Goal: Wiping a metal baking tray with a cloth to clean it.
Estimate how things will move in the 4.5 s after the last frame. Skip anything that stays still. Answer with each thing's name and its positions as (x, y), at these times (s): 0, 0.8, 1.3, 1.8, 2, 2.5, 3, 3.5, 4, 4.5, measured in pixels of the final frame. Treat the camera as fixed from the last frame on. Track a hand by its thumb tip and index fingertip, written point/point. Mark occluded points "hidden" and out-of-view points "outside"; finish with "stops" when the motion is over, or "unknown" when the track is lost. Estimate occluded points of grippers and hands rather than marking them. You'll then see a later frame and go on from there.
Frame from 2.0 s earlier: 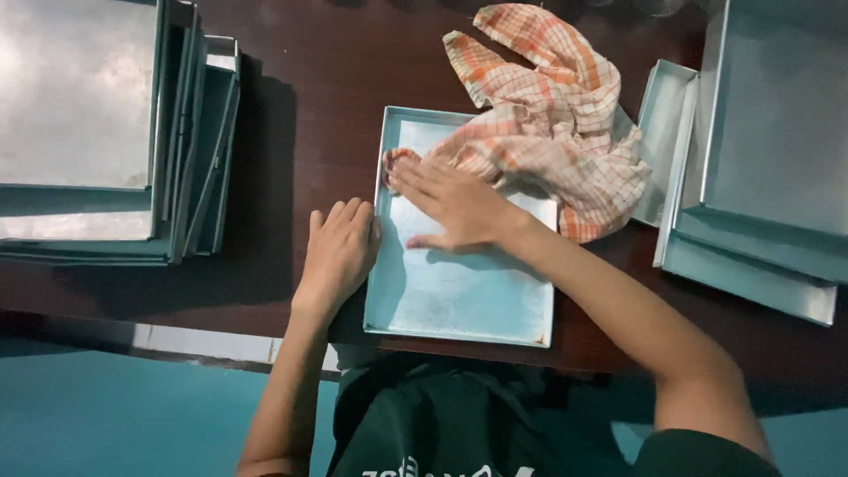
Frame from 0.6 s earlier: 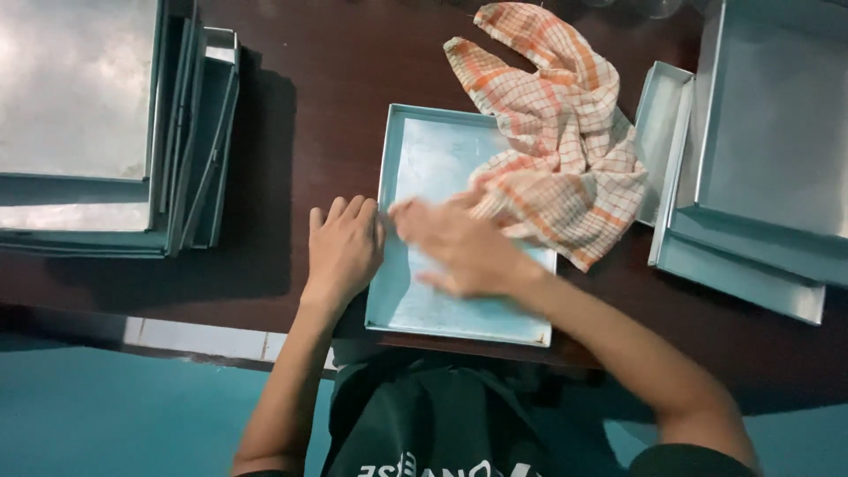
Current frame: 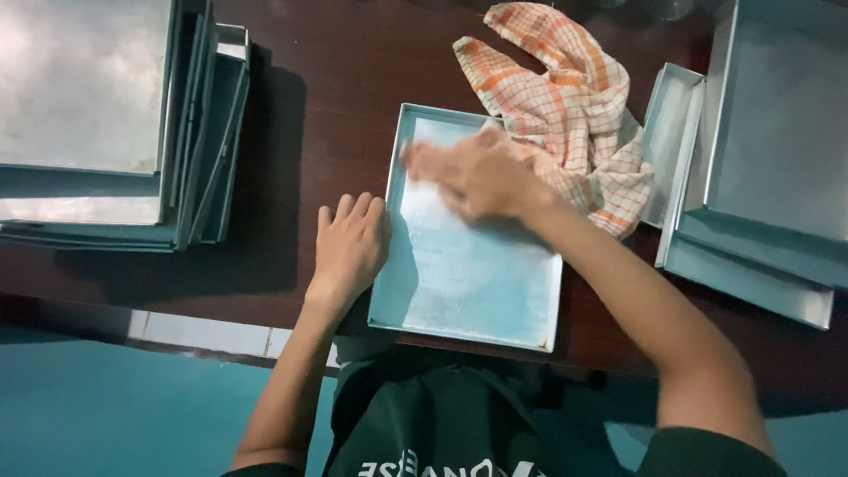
shallow rectangular metal baking tray: (472, 227) (471, 222) (462, 219) (439, 206) (438, 211) (463, 208) (446, 110) (426, 168) (424, 177) (422, 176)
orange and white checkered cloth: (567, 117) (576, 110) (572, 98) (577, 105) stops
left hand: (384, 218)/(379, 225) (384, 218)/(381, 224) (374, 218)/(369, 218) (338, 273)/(353, 255) (341, 275)/(346, 275) (338, 241)/(328, 190) (319, 52)/(320, 8) (365, 108)/(337, 76) (371, 96)/(348, 47) (457, 102)/(461, 69)
right hand: (427, 221)/(407, 181) (466, 192)/(462, 151) (574, 206)/(560, 179) (529, 238)/(512, 226) (528, 235)/(529, 234) (576, 209)/(585, 198) (561, 114)/(557, 126) (510, 142)/(516, 160) (503, 155)/(517, 117) (443, 282)/(468, 220)

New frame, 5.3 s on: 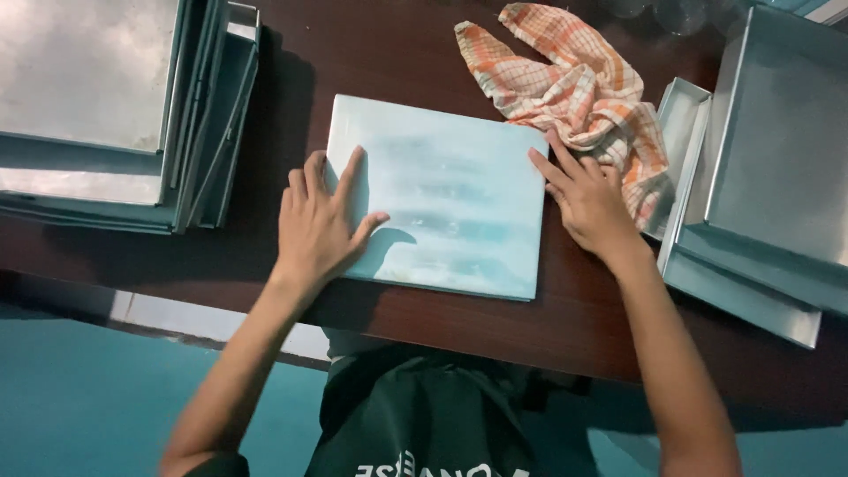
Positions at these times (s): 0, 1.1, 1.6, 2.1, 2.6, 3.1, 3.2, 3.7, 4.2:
orange and white checkered cloth: (586, 103) (628, 122) (639, 163) (653, 219) (660, 209) (661, 206) (667, 207) (661, 208) (651, 209)
left hand: (384, 210)/(357, 150) (459, 194)/(470, 139) stops
right hand: (547, 186)/(530, 155) (570, 69)/(571, 69) unknown

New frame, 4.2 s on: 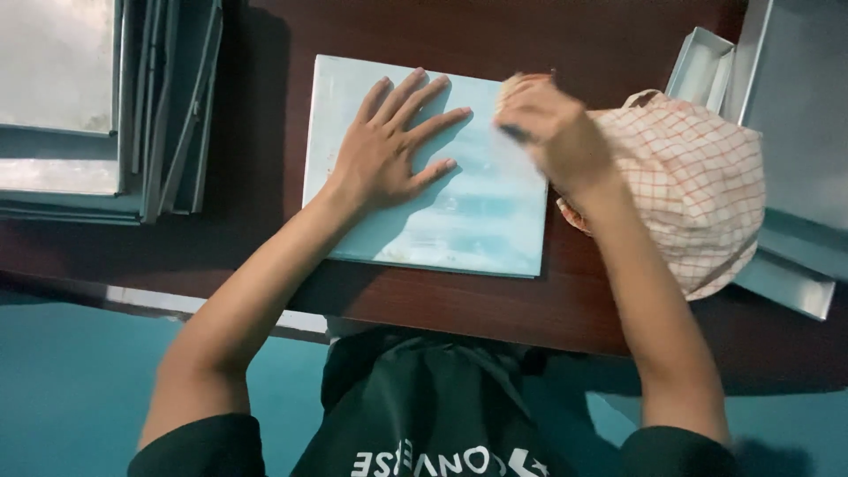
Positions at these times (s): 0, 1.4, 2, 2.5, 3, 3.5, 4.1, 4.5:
orange and white checkered cloth: (676, 186) (671, 188) (670, 185) (667, 193) (663, 194) stops
right hand: (518, 122)/(498, 128) (493, 166)/(488, 163) (550, 201)/(537, 200) (533, 245)/(517, 239) (491, 246)/(479, 237) (475, 239)/(461, 213) (493, 230)/(471, 211) (503, 204)/(483, 193)

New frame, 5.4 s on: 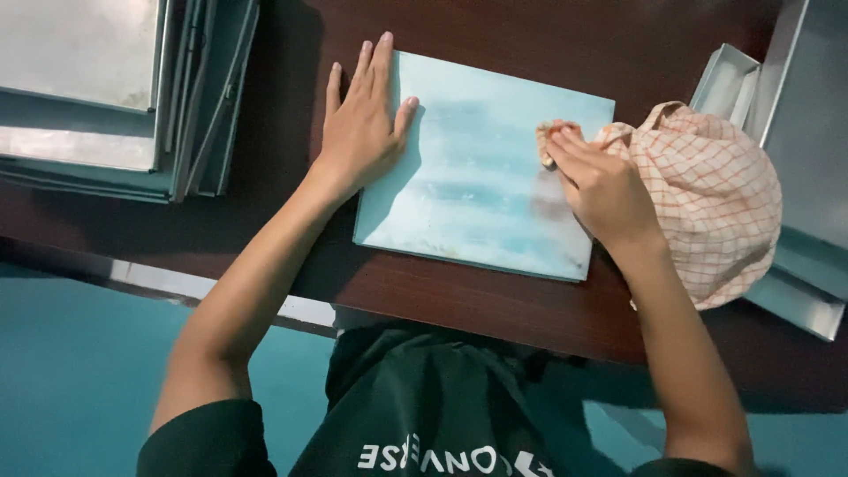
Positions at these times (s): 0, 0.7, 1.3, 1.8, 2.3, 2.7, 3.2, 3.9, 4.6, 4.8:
shallow rectangular metal baking tray: (485, 166) (489, 175) (489, 174) (489, 177) (490, 178) (490, 182) stops
orange and white checkered cloth: (696, 196) (673, 197) (691, 194) (679, 191) (653, 172) (651, 169) (653, 165) (655, 161) (657, 162) (654, 168)
left hand: (411, 98)/(389, 38) (422, 102)/(400, 43) (422, 103)/(399, 41) (425, 106)/(400, 41) (423, 105)/(396, 46) (427, 106)/(395, 50) (431, 109)/(397, 51) stops
right hand: (563, 166)/(544, 142) (491, 155)/(466, 142) (529, 126)/(508, 116) (474, 101)/(452, 92) (428, 91)/(410, 88) (431, 91)/(414, 91) (454, 85)/(424, 82) (448, 84)/(422, 78) (463, 101)/(444, 87) (453, 86)/(427, 65)

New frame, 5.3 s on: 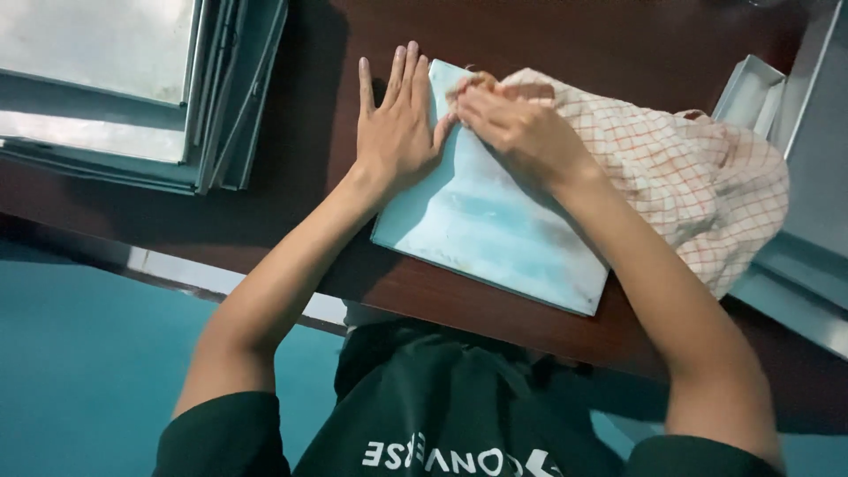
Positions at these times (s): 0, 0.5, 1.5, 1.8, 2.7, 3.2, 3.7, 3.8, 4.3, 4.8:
orange and white checkered cloth: (676, 175) (672, 177) (680, 176) (676, 179) (671, 184) (671, 183) (710, 192) (716, 195) (724, 196) (733, 196)
left hand: (458, 112)/(427, 54) (455, 111)/(443, 49) (467, 249)/(474, 195) (470, 249)/(472, 197) (472, 247)/(474, 193) (475, 247)/(474, 193) (475, 247)/(476, 194) (476, 246)/(477, 194) (483, 245)/(476, 193) (465, 85)/(465, 62)
right hand: (499, 117)/(461, 109) (524, 172)/(480, 167) (525, 153)/(504, 140) (470, 134)/(450, 123) (437, 111)/(422, 99) (473, 141)/(452, 133) (569, 157)/(548, 144) (588, 146)/(566, 131) (641, 165)/(611, 142) (619, 150)/(596, 142)

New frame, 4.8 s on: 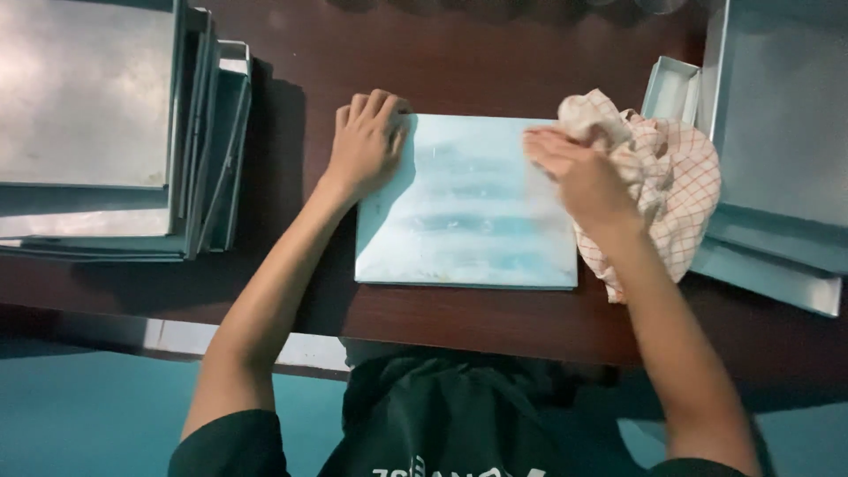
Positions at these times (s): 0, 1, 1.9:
orange and white checkered cloth: (659, 183) (635, 184) (620, 194)
right hand: (552, 162)/(532, 158) (531, 213)/(502, 204) (516, 278)/(486, 274)

